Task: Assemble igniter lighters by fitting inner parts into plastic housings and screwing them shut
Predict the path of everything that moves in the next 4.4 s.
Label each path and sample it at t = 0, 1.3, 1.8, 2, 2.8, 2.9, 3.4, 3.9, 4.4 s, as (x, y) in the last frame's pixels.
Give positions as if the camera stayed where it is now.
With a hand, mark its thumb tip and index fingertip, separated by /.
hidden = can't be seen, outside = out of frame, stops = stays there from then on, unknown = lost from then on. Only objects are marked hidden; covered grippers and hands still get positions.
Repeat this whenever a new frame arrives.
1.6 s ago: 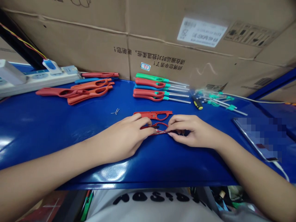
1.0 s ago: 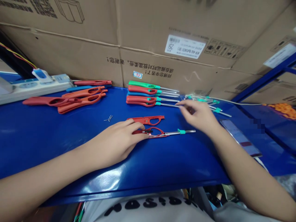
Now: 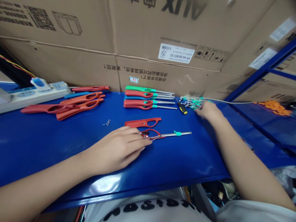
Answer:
red lighter housing base half: (147, 134) (144, 135) (143, 138) (142, 138) (141, 140) (141, 140) (147, 136) (147, 136) (150, 136)
left hand: (142, 149)/(153, 145) (145, 140)/(146, 136) (144, 141)/(147, 136) (144, 143)/(146, 137) (144, 143)/(146, 137) (144, 143)/(148, 135) (143, 144)/(152, 137) (140, 142)/(151, 136) (139, 144)/(152, 138)

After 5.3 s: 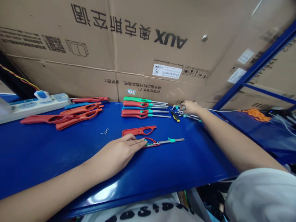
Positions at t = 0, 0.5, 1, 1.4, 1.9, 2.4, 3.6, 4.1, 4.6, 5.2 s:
metal nozzle tube with green collar: (171, 141) (170, 141) (174, 137) (174, 137) (174, 137) (174, 137) (174, 137) (174, 137) (174, 137) hidden
clear gas tank with valve: hidden (175, 101) (141, 138) (140, 141) (135, 134) (136, 137) (133, 139) stops
left hand: (138, 149)/(148, 144) (140, 152)/(148, 139) (143, 142)/(149, 142) (144, 143)/(148, 144) (136, 132)/(136, 142) (138, 132)/(138, 145) (141, 138)/(138, 138) (140, 140)/(136, 139) (140, 139)/(137, 139) (141, 140)/(140, 140)
right hand: (184, 111)/(180, 110) (175, 106)/(174, 106) (143, 145)/(144, 144) (147, 139)/(145, 140) (145, 148)/(144, 144) (146, 148)/(145, 148) (146, 147)/(143, 145) (147, 146)/(145, 144) (147, 141)/(149, 140) (148, 136)/(149, 140)

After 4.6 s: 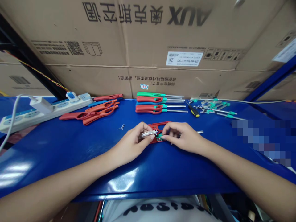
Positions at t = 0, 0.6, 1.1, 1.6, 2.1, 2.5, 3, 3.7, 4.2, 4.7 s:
clear gas tank with valve: (148, 134) (149, 134) (150, 137) (151, 138) (151, 137) (150, 137) (150, 137) (151, 137) (152, 138) (153, 139)
left hand: (155, 135)/(151, 135) (156, 136)/(155, 136) (158, 140)/(156, 138) (159, 140)/(158, 139) (159, 139)/(157, 138) (159, 140)/(157, 138) (159, 140)/(157, 139) (159, 140)/(158, 138) (158, 140)/(160, 138) (158, 142)/(160, 138)

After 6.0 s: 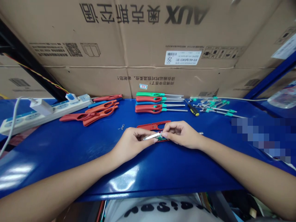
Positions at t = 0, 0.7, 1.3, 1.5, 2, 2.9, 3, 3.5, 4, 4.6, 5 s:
red lighter housing base half: (159, 140) (159, 140) (159, 140) (159, 140) (159, 140) (152, 139) stops
left hand: (159, 141)/(160, 136) (158, 140)/(159, 136) (158, 139)/(159, 134) (158, 140)/(160, 135) (153, 135)/(152, 132) (150, 140)/(153, 139) (150, 140)/(153, 139) (149, 140)/(151, 140) (149, 140)/(149, 142) (148, 140)/(149, 141) (150, 142)/(150, 143)
right hand: (161, 135)/(164, 137) (160, 133)/(163, 135) (161, 132)/(163, 135) (160, 134)/(164, 136) (162, 129)/(161, 134) (163, 140)/(155, 135) (164, 143)/(153, 140) (162, 151)/(153, 144) (163, 151)/(154, 144) (164, 149)/(154, 144) (162, 153)/(153, 145)

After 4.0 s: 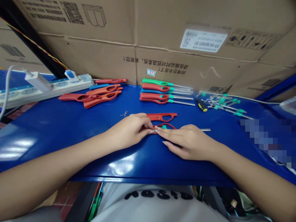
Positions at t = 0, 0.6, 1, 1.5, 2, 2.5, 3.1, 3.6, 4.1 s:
red lighter housing cover half: (159, 117) (159, 117) (159, 117) (159, 117) (159, 117) (159, 117) (159, 116) (164, 112) (159, 124)
metal nozzle tube with green collar: (204, 130) (206, 131) (204, 131) hidden hidden hidden hidden (184, 128) hidden
left hand: (153, 130)/(152, 132) (152, 130)/(153, 131) (153, 132)/(153, 133) (153, 131)/(154, 132) (156, 136)/(162, 132) (157, 138)/(166, 135) (156, 138)/(166, 132) (155, 124)/(165, 115) (153, 129)/(159, 122)
right hand: (167, 143)/(157, 134) (168, 141)/(158, 135) (166, 145)/(156, 136) (171, 135)/(163, 131) (170, 131)/(169, 132) (173, 131)/(170, 132) (176, 121)/(170, 119) (177, 112)/(177, 113) (170, 129)/(165, 120)

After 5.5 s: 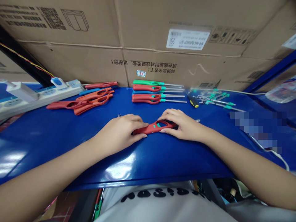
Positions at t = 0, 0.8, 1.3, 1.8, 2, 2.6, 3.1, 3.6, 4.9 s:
red lighter housing base half: (152, 131) (151, 131) (152, 127) (152, 124) (154, 121) (149, 125) (152, 125) (152, 126) (148, 127)
red lighter housing cover half: (152, 127) (151, 127) (152, 124) (152, 121) (154, 118) (149, 122) (151, 122) (152, 123) (147, 124)
metal nozzle tube with green collar: (197, 121) (196, 120) hidden hidden hidden hidden (201, 118) (201, 120) (183, 122)
left hand: (145, 134)/(148, 129) (145, 134)/(146, 129) (146, 130)/(149, 123) (148, 128)/(150, 124) (147, 124)/(148, 120) (152, 128)/(153, 124) (151, 130)/(156, 123) (146, 128)/(152, 121) (147, 130)/(150, 128)
right hand: (161, 132)/(157, 123) (161, 131)/(157, 123) (161, 130)/(160, 125) (162, 125)/(162, 122) (165, 123)/(165, 120) (165, 125)/(159, 120) (164, 126)/(160, 122) (163, 126)/(163, 122) (167, 124)/(166, 124)

